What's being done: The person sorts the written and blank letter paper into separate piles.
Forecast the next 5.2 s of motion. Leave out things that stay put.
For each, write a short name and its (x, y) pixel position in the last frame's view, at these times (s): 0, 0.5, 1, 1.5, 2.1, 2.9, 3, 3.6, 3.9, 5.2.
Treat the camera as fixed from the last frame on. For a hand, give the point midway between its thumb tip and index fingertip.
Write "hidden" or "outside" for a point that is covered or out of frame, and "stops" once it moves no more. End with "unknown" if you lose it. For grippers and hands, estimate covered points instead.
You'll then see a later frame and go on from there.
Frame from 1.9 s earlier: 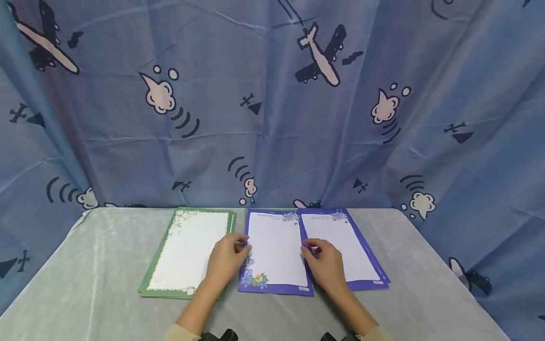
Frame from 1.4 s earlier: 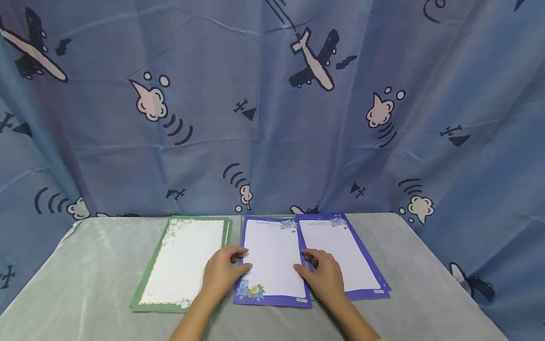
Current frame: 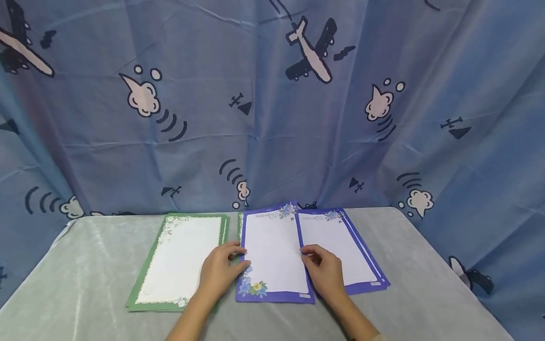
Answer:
purple-bordered floral letter paper: (273, 253) (273, 252) (274, 252) (274, 252) (274, 251) (276, 246) (278, 245) (289, 249) (304, 243) (348, 230)
left hand: (257, 257) (258, 258) (258, 258) (258, 258) (258, 258) (257, 251) (257, 251) (266, 245) (283, 237) (322, 228)
right hand: (311, 254) (310, 252) (312, 252) (311, 253) (311, 251) (315, 242) (317, 240) (325, 238) (337, 233) (388, 221)

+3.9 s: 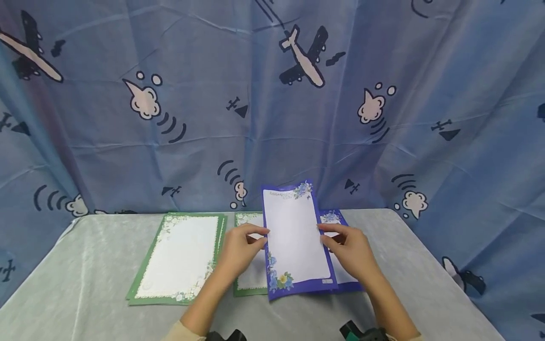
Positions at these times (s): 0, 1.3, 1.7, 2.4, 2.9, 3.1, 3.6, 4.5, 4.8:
purple-bordered floral letter paper: (295, 240) (339, 228) (338, 234) (337, 243) (335, 248) stops
left hand: (277, 235) (315, 227) (316, 233) (315, 242) (314, 247) stops
right hand: (329, 232) (379, 220) (380, 224) (375, 232) (372, 238) (371, 241) (369, 244) (365, 245) (365, 245)

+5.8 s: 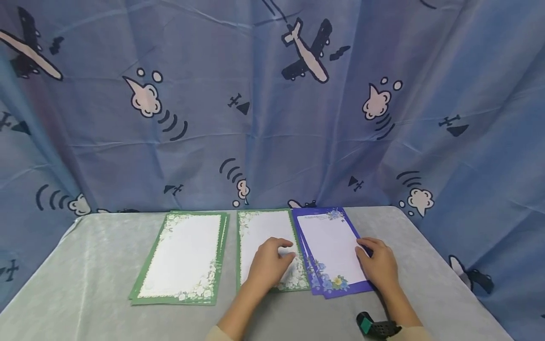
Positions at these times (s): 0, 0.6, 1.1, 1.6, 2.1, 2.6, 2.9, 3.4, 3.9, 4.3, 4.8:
left hand: (302, 249) (262, 242) (252, 241) stops
right hand: (368, 243) (369, 244) (368, 245) (333, 238) (301, 256) (299, 260) (299, 260) (300, 259) (304, 253) (308, 251) (309, 246)

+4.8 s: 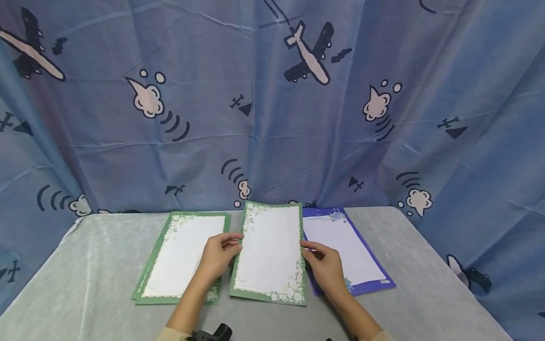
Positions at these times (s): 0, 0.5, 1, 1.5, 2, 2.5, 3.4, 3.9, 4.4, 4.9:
green-bordered floral letter paper: (271, 250) (270, 249) (270, 245) (260, 242) (222, 250) (205, 244) (190, 248) (187, 256) (188, 256) (183, 255)
left hand: (252, 241) (250, 240) (250, 236) (236, 235) (200, 241) (183, 237) (171, 237) (167, 241) stops
right hand: (310, 246) (310, 245) (312, 241) (303, 236) (264, 242) (249, 237) (232, 239) (227, 246) (229, 248) (232, 240)

